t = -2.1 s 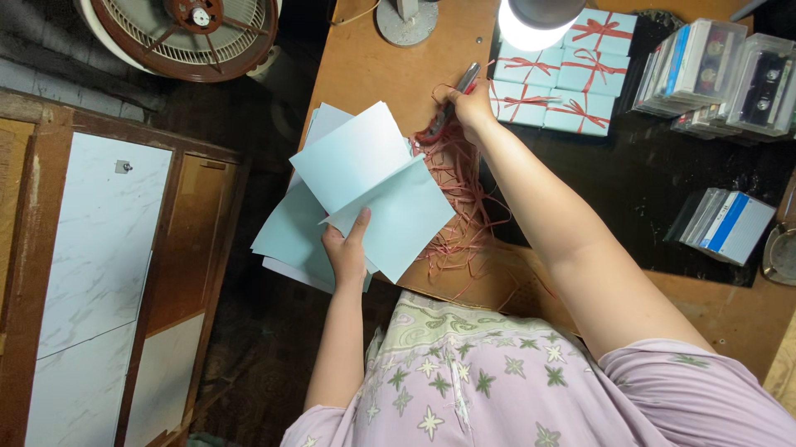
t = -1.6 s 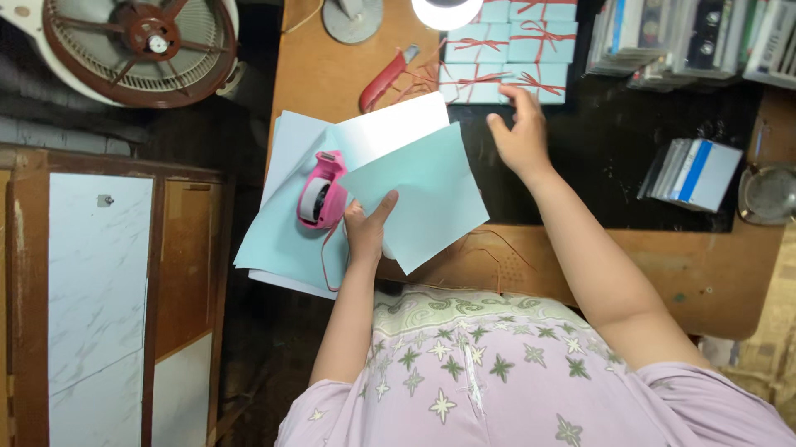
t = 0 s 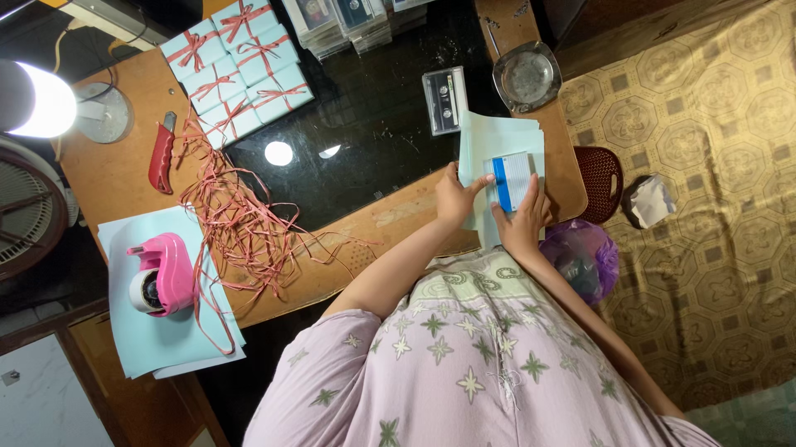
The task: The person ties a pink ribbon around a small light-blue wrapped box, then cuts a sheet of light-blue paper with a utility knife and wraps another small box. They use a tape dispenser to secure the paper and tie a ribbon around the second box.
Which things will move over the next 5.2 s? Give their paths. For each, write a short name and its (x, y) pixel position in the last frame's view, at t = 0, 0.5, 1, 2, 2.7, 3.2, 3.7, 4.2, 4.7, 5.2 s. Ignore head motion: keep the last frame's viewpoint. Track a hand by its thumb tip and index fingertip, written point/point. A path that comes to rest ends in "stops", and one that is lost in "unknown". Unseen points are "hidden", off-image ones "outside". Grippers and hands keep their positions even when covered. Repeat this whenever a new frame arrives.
light-blue paper sheet: (479, 161) (436, 188) (379, 180) (364, 159) (362, 162) (361, 158) (359, 159) (342, 164) stops
light-blue paper sheet: (517, 139) (511, 183) (480, 179) stops
cassette case with colorful cover: (445, 101) (445, 101) (443, 99) (364, 158) (370, 150) (372, 153) (360, 159) (344, 163) stops
tangle of pink ribbons: (239, 223) (239, 223) (239, 223) (239, 223) (239, 223) (239, 223) (239, 223) (241, 234) (234, 248) (222, 250)
left hand: (495, 177)/(466, 171) (425, 189)/(406, 180) (340, 163)/(346, 131) (350, 188)/(331, 164) (332, 195)/(305, 175) (336, 194)/(316, 179) (326, 187)/(321, 186) (238, 216)/(209, 207) (134, 266)/(118, 267) (167, 261)/(133, 259)
right hand: (492, 205)/(537, 176) (489, 199)/(531, 168) (423, 143)/(446, 99) (355, 187)/(364, 146) (365, 175)/(373, 146) (384, 167)/(389, 149) (370, 179)/(376, 143) (301, 215)/(291, 177) (186, 253)/(172, 239) (158, 249)/(167, 244)

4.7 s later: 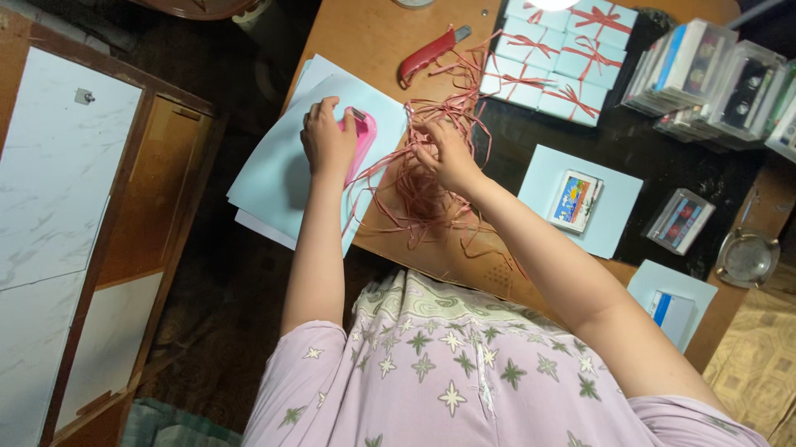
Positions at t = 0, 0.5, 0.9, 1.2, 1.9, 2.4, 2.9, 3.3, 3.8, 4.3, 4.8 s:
light-blue paper sheet: (578, 201) (578, 201) (578, 201) (578, 201) (578, 201) (578, 201) (578, 201) (578, 201) (578, 201) (578, 201) (562, 217)
cassette case with colorful cover: (575, 201) (575, 201) (575, 201) (575, 201) (575, 201) (575, 201) (575, 201) (575, 201) (575, 201) (552, 213) (564, 220)
small piece of clear tape: hidden hidden (365, 107) (364, 102) (363, 106) (383, 96) (432, 125) (525, 178) (610, 251) (628, 259) (606, 201)
left hand: (352, 111)/(335, 98) (370, 131)/(344, 101) (370, 130)/(345, 101) (370, 127)/(339, 100) (364, 128)/(341, 96) (369, 130)/(332, 86) (420, 138)/(411, 124) (519, 185)/(514, 190) (605, 263)/(594, 258) (569, 236)/(559, 214) (522, 224)/(504, 193)
right hand: (414, 148)/(415, 126) (362, 110)/(368, 112) (362, 107)/(365, 110) (362, 103)/(368, 108) (360, 104)/(370, 114) (393, 90)/(386, 98) (465, 119)/(440, 124) (547, 195)/(525, 183) (628, 261)/(612, 253) (637, 265)/(631, 263) (559, 278)/(607, 209)

